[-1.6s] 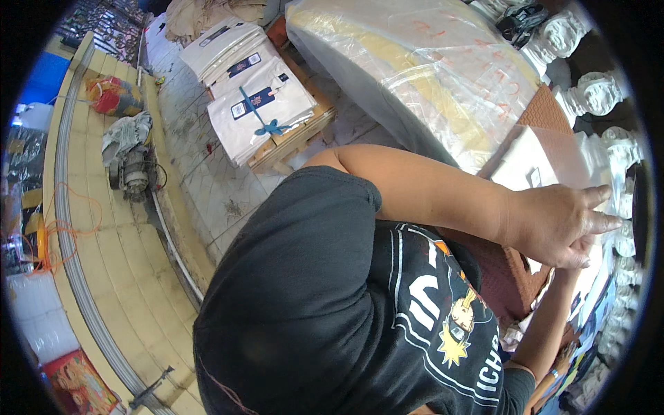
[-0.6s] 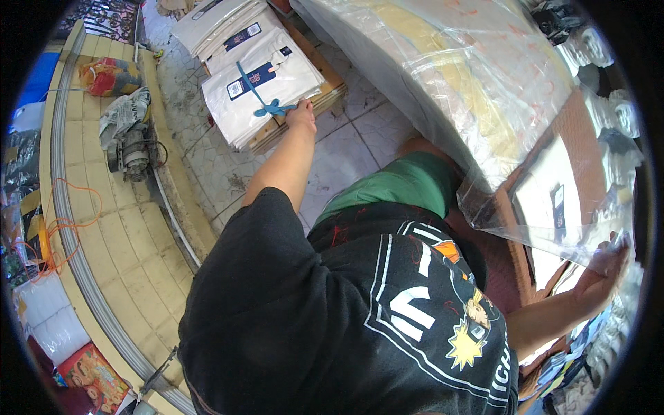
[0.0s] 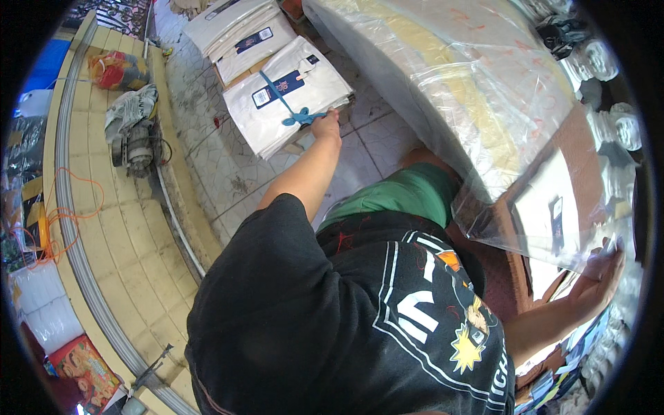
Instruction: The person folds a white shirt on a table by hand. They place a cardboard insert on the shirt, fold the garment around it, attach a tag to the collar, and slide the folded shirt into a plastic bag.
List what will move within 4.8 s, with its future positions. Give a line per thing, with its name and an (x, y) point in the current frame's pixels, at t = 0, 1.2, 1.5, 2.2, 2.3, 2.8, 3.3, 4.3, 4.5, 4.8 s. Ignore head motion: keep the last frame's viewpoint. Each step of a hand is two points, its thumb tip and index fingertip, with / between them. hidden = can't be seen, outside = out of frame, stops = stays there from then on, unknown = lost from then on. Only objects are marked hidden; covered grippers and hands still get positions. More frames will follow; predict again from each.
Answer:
clear plastic bag: (539, 207) (569, 232) (569, 215) (602, 167) (599, 155) (513, 101) (547, 135) (537, 117) (560, 78) (523, 104)
bundle of bagged shirts tied with blue strip: (287, 95) (369, 113) stops
left hand: (332, 107)/(332, 111) (563, 150)/(553, 143) (565, 147)/(564, 148) unknown
right hand: (617, 266)/(619, 245) (604, 279)/(603, 263) (598, 266)/(596, 258) (598, 188)/(614, 180) (601, 209)/(609, 196) (478, 283)/(479, 269) (505, 220)/(559, 208) (547, 266)/(563, 258) (557, 269)/(568, 263) (551, 245)/(564, 231)

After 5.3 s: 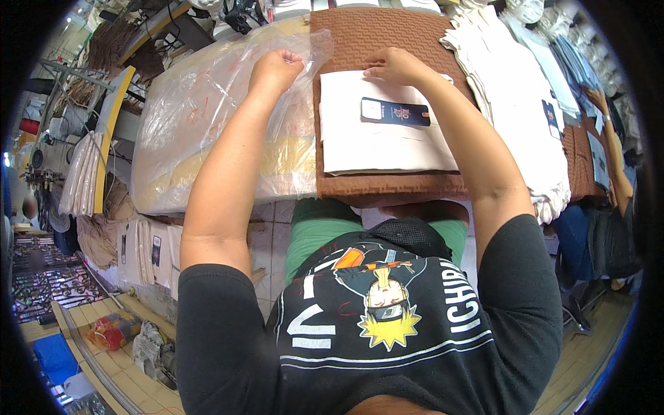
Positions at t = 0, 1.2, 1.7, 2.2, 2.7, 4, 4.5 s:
clear plastic bag: (265, 109) (258, 105) (261, 98) (274, 96) (259, 115) (261, 114) (253, 106)
left hand: (302, 64)/(294, 63) (305, 81)/(307, 82) (309, 74)/(312, 71) (353, 102)/(342, 73) (320, 138)/(305, 108) (322, 135)/(321, 128) (327, 127)/(322, 121)
right hand: (366, 77)/(369, 63) (345, 92)/(345, 87) (344, 87)/(346, 85) (361, 80)/(362, 72) (394, 145)/(391, 124) (354, 146)/(346, 136) (344, 124)/(342, 115)

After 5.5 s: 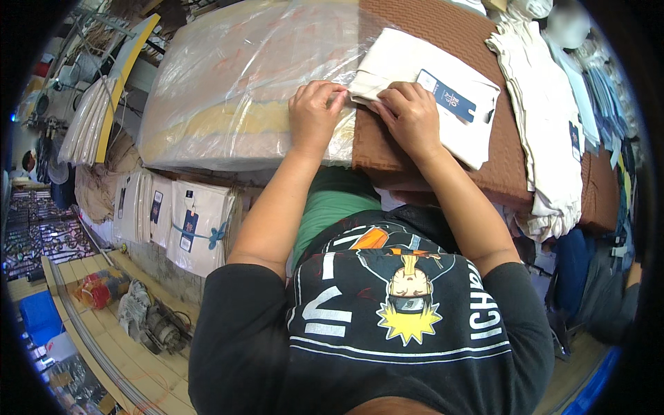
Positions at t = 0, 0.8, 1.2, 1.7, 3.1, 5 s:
clear plastic bag: (296, 62) (308, 57) (316, 50) (311, 49) (321, 46) (346, 47)
folded white shirt with blue tag: (427, 95) (429, 97) (433, 94) (432, 94) (432, 91) (417, 109)
left hand: (345, 97)/(341, 91) (349, 104)/(342, 91) (350, 100)/(345, 93) (342, 91)/(340, 86) (368, 111)/(363, 102) (412, 106)/(419, 88)
right hand: (378, 105)/(386, 100) (368, 114)/(362, 97) (371, 104)/(365, 90) (375, 97)/(370, 86) (411, 111)/(415, 105) (440, 158)/(440, 147)

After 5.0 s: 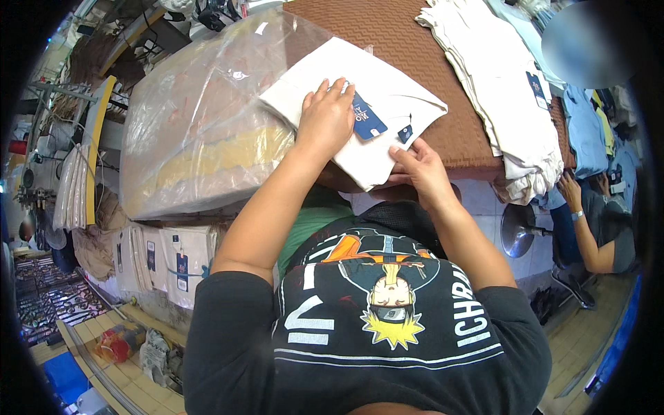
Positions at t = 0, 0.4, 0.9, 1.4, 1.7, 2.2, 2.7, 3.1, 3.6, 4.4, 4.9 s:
clear plastic bag: (265, 73) (261, 72) (265, 77) (263, 68) (268, 68) (260, 71) (254, 86) (252, 86) (224, 83) stops
folded white shirt with blue tag: (353, 109) (351, 107) (352, 110) (353, 109) (352, 108) (329, 91) (326, 95) (321, 94) (281, 79) stops
left hand: (348, 107)/(350, 87) (347, 108)/(348, 87) outside (375, 72)/(358, 49) (376, 66)/(368, 49) (372, 74)/(364, 55) (304, 134)/(295, 109) (299, 124)/(299, 116) (278, 121)/(279, 112) (292, 91)/(288, 85) (299, 108)/(304, 84)
right hand: (387, 150)/(387, 138) (392, 150)/(390, 143) (412, 148)/(412, 141) (416, 115)/(406, 113) (401, 122)/(395, 117) (377, 105)/(372, 97) (370, 124)/(363, 123) (354, 124)/(351, 121) (317, 103)/(312, 104) (313, 121)/(318, 136) (319, 123)/(324, 136)

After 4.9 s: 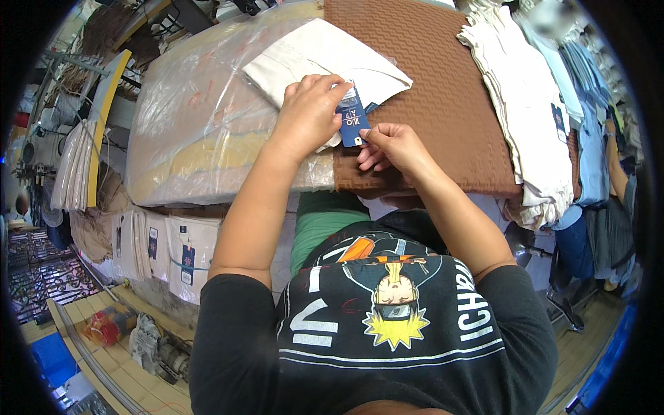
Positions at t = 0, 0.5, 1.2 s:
left hand: (341, 111)/(350, 87) (325, 64)/(321, 62) (351, 99)/(355, 90)
right hand: (361, 130)/(364, 144) (361, 131)/(365, 146) (356, 108)/(351, 113)

